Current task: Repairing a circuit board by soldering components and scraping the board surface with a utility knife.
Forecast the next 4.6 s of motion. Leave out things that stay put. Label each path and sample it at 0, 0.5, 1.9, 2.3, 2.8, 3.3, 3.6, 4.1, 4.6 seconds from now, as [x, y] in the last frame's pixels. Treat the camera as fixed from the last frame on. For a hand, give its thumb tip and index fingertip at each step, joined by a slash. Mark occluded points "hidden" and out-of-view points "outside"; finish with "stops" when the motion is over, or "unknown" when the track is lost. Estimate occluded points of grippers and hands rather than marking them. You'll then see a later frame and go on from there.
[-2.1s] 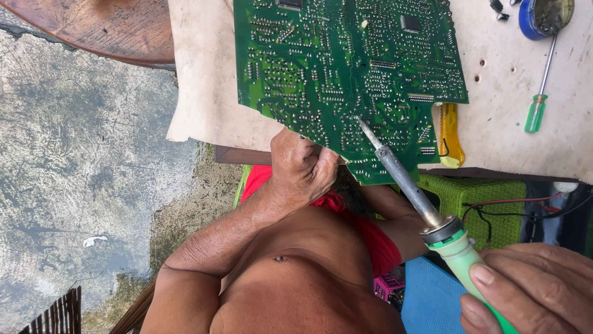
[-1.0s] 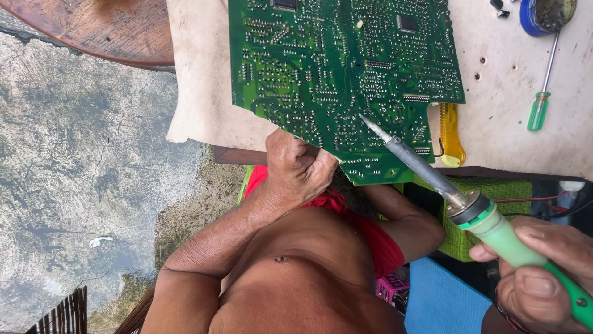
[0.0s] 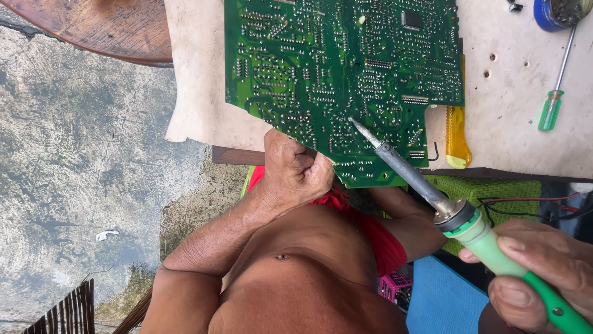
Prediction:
green circuit board: [345, 63] [341, 62] [359, 70] [366, 69] [357, 66] [361, 62] [362, 60] [366, 60] [377, 64]
green-handled soldering iron: [456, 218] [444, 208] [482, 231] [521, 221] [411, 132] [427, 130] [436, 126] [436, 128] [453, 129]
left hand: [314, 147]/[295, 168] [316, 135]/[295, 165] [337, 143]/[329, 161] [341, 149]/[322, 168] [335, 127]/[320, 159] [346, 132]/[324, 161] [350, 126]/[323, 164] [354, 136]/[347, 166] [337, 150]/[306, 167]
right hand: [503, 278]/[505, 238] [493, 240]/[464, 237] [522, 296]/[531, 259] [535, 279]/[512, 232] [392, 175]/[408, 178] [402, 161]/[420, 177] [401, 162]/[428, 178] [405, 164]/[430, 176] [426, 168]/[451, 176]

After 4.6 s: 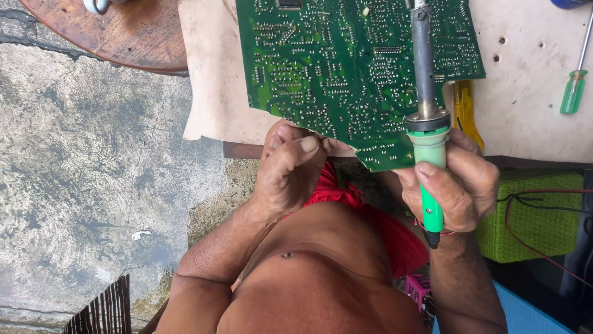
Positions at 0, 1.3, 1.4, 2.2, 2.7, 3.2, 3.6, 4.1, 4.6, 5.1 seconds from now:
green circuit board: [357, 51] [365, 66] [369, 64] [367, 66] [367, 65] [367, 64] [367, 66] [368, 65] [374, 57] [364, 60]
green-handled soldering iron: [428, 122] [434, 175] [454, 200] [424, 210] [433, 198] [452, 203] [429, 154] [464, 145] [448, 143] [441, 137]
left hand: [314, 140]/[282, 157] [349, 131]/[292, 161] [349, 131]/[290, 159] [346, 134]/[288, 162] [344, 133]/[287, 162] [346, 131]/[320, 146] [340, 147]/[300, 162] [355, 154]/[357, 150] [360, 129]/[355, 144] [354, 128]/[355, 145]
right hand: [401, 159]/[425, 169] [425, 222]/[448, 216] [450, 235]/[469, 234] [446, 255]/[456, 236] [473, 230]/[462, 209] [494, 241]/[484, 217] [389, 179]/[413, 193] [411, 187]/[453, 197] [401, 184]/[442, 194] [398, 169]/[422, 190]

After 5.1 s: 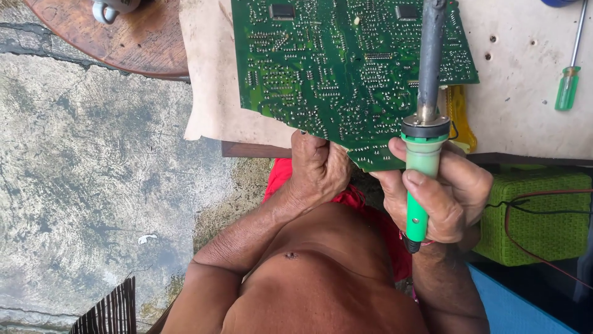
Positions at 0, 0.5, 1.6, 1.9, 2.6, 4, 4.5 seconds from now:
green circuit board: [350, 57] [344, 62] [345, 63] [346, 62] [347, 51] [347, 44] [338, 52]
green-handled soldering iron: [425, 129] [442, 211] [400, 223] [402, 222] [409, 146] [411, 160] [524, 149]
left hand: [343, 123]/[346, 139] [322, 124]/[312, 154] [313, 149]/[301, 161] [314, 150]/[298, 161] [325, 118]/[306, 147] [320, 129]/[305, 163] [305, 172]/[303, 165]
right hand: [387, 162]/[407, 180] [447, 238]/[474, 236] [408, 259]/[416, 246] [411, 257]/[420, 244] [375, 173]/[400, 181] [393, 186]/[407, 196] [505, 185]/[538, 190]

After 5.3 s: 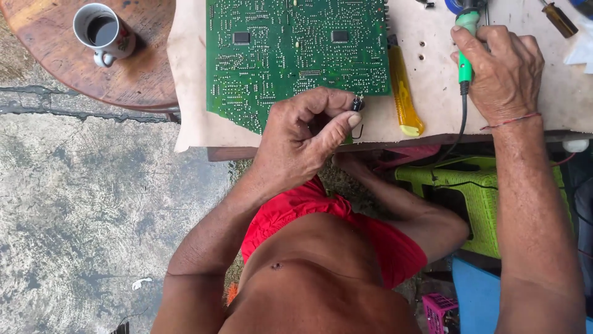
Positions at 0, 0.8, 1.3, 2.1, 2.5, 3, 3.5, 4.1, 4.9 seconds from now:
green circuit board: [292, 60] [292, 60] [292, 60] [292, 60] [292, 60] [292, 60] [281, 51] [294, 83] [291, 95]
green-handled soldering iron: [468, 14] [466, 30] stops
small black capacitor: [357, 104] [388, 122] [389, 122] [381, 123] [363, 119] hidden hidden hidden hidden
left hand: [354, 116]/[353, 117] [387, 122]/[379, 115] [385, 131]/[381, 121] [386, 132]/[387, 115] [362, 125]/[364, 114] [216, 109]/[203, 90] [197, 105]/[176, 71] [201, 122]/[208, 100] [209, 144]/[196, 105]
right hand: [470, 55]/[456, 31] [398, 117]/[401, 116] [401, 117]/[402, 117] [390, 132]/[395, 122] [372, 118]/[373, 117] unknown

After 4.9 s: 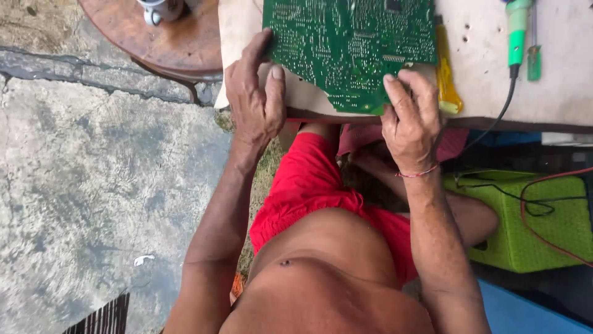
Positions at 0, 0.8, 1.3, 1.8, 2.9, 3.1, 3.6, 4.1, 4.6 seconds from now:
green circuit board: [347, 42] outside outside outside [357, 43] [355, 46] [351, 44] [330, 23] [326, 29]
green-handled soldering iron: [519, 6] [519, 6] [519, 6] [519, 6] [519, 6] [519, 6] [519, 6] [519, 6] [517, 20]

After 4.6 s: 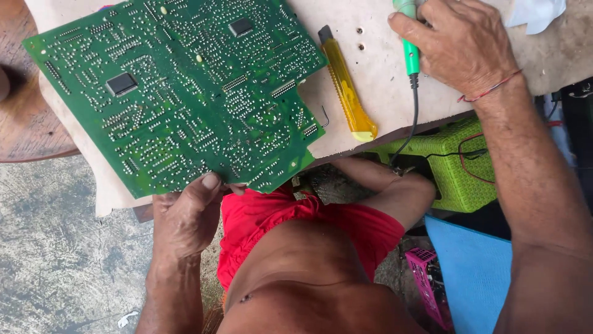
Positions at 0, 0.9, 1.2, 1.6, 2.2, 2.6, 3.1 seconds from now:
green circuit board: [193, 89] [194, 71] [212, 79] [198, 90] [198, 90] [166, 84] hidden
green-handled soldering iron: [404, 6] outside [401, 74] [329, 203] [368, 185] [411, 190] [430, 206]
left hand: [215, 183]/[194, 219] [228, 164]/[208, 199] [232, 161]/[241, 168] [219, 167]/[181, 202] [216, 160]/[225, 180] [165, 140]/[195, 161] [26, 28]/[94, 58]
right hand: [429, 21]/[399, 21] [454, 1]/outside [488, 89]/[482, 75] [354, 223]/[354, 205] [388, 213]/[391, 199] [418, 248]/[437, 217] [437, 261]/[449, 226]

